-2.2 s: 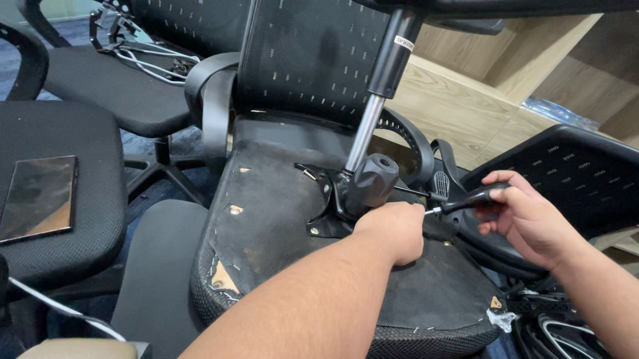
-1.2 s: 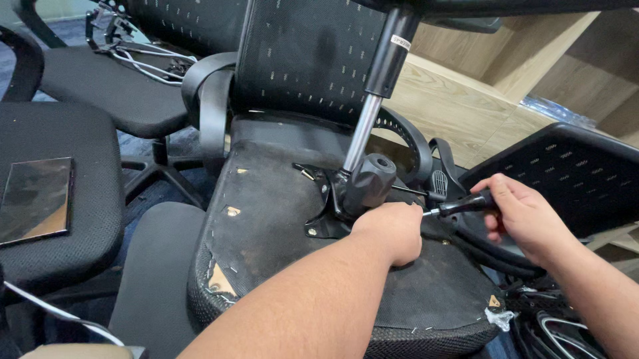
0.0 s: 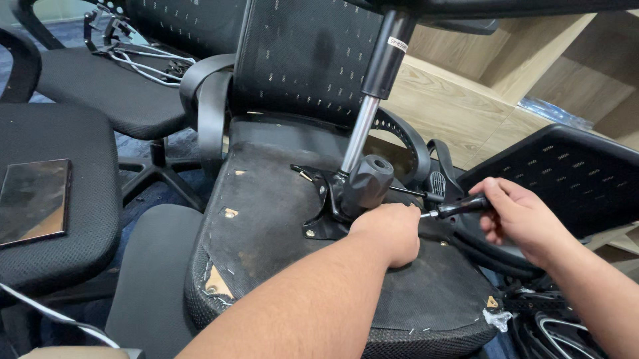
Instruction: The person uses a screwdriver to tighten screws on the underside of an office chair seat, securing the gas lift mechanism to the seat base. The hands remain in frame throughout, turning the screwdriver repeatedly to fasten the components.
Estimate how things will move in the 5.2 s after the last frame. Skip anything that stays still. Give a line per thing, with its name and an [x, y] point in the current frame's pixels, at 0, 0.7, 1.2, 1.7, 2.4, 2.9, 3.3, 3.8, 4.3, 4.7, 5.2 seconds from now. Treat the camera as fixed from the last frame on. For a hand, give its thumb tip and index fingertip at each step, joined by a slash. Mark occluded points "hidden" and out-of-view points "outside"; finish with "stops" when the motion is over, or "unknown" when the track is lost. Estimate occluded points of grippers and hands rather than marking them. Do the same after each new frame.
right hand: [485, 184]/[471, 194] [496, 189]/[481, 188] [485, 178]/[470, 190] [489, 189]/[482, 180] [482, 186]/[468, 193] [487, 187]/[477, 184] [487, 187]/[477, 180] [497, 204]/[485, 186] [495, 197]/[483, 185] [494, 194]/[482, 186] [490, 183]/[471, 185]

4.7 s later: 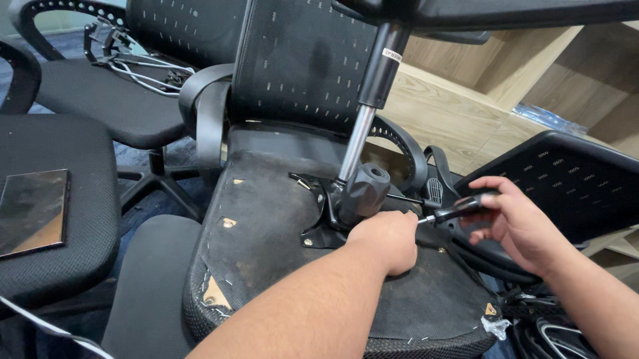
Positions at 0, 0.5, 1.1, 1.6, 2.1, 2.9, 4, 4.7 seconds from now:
right hand: [489, 201]/[477, 193] [484, 190]/[466, 192] [492, 209]/[481, 188] [484, 188]/[464, 190] [478, 197]/[464, 204] [478, 197]/[465, 198] [481, 193]/[470, 197] [490, 206]/[480, 192]

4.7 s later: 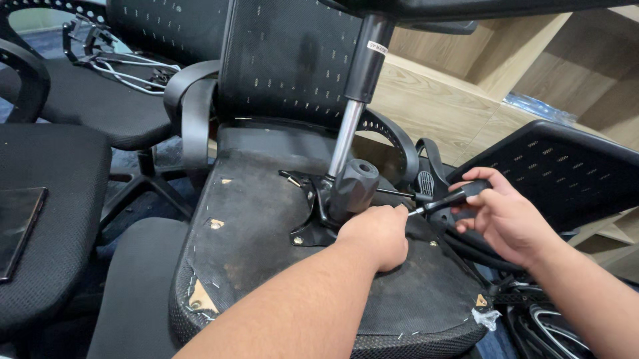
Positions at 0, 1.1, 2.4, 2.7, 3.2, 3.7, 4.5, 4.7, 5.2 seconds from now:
right hand: [481, 199]/[471, 185] [468, 189]/[457, 192] [476, 195]/[465, 186] [472, 186]/[459, 195] [468, 186]/[460, 189] [479, 199]/[474, 182] [476, 190]/[465, 181] [484, 169]/[455, 187] [467, 193]/[457, 193]

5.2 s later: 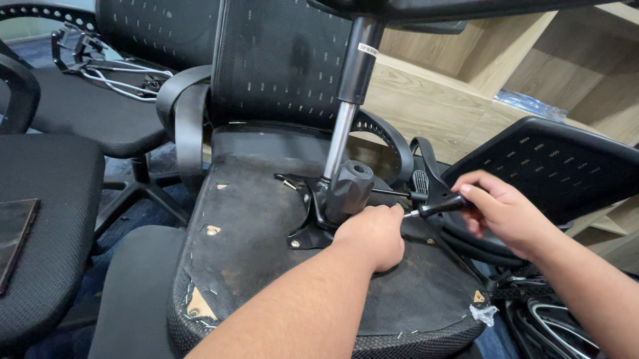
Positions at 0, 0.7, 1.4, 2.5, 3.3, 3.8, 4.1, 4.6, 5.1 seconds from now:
black-handled screwdriver: [433, 207] [433, 205] [433, 204] [434, 203] [467, 187] [465, 178] [439, 183] [424, 198] [417, 200]
left hand: [394, 239]/[393, 222] [396, 240]/[393, 221] [397, 239]/[394, 220] [396, 239]/[394, 219] [397, 231]/[394, 198] [436, 215]/[440, 198] [362, 157]/[351, 160] [372, 203]/[352, 175] [372, 200]/[352, 173]
right hand: [463, 191]/[453, 192] [467, 179]/[453, 186] [475, 179]/[459, 184] [476, 194]/[467, 178] [519, 170]/[510, 165] [485, 173]/[479, 163] [479, 179]/[475, 168] [461, 192]/[456, 179] [452, 197]/[445, 184]

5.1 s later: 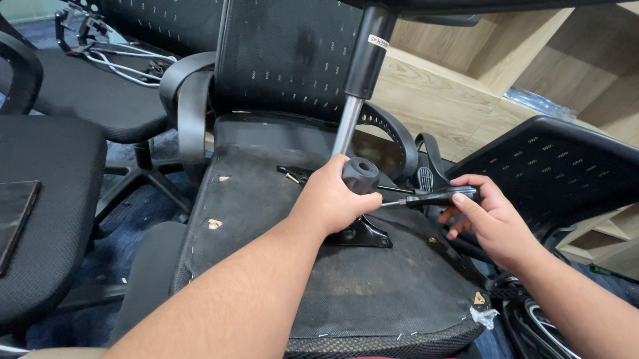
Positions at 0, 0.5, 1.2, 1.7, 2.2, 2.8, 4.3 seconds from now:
black-handled screwdriver: [422, 199] [421, 200] [424, 212] [435, 208] [436, 203] stops
left hand: [378, 199]/[358, 171] [380, 202]/[360, 176] [392, 180]/[376, 130] [409, 257]/[412, 193] [405, 257]/[401, 205] stops
right hand: [458, 198]/[451, 184] [456, 196]/[448, 185] [448, 209]/[445, 206] [469, 200]/[464, 183] [470, 184]/[465, 185] [477, 196]/[476, 178] [485, 192]/[481, 179]

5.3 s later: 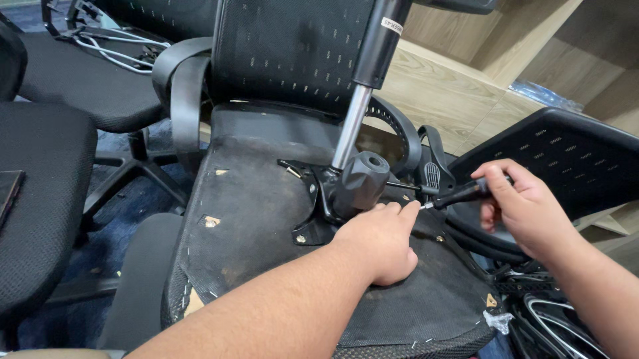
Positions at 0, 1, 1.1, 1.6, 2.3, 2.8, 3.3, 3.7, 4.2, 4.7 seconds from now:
right hand: [488, 175]/[474, 178] [486, 177]/[477, 176] [493, 181]/[485, 168] [489, 192]/[494, 172] [488, 177]/[475, 179] [485, 180]/[477, 175] [491, 178]/[483, 170] [483, 177]/[476, 173] [492, 187]/[493, 166] [496, 195]/[493, 170]

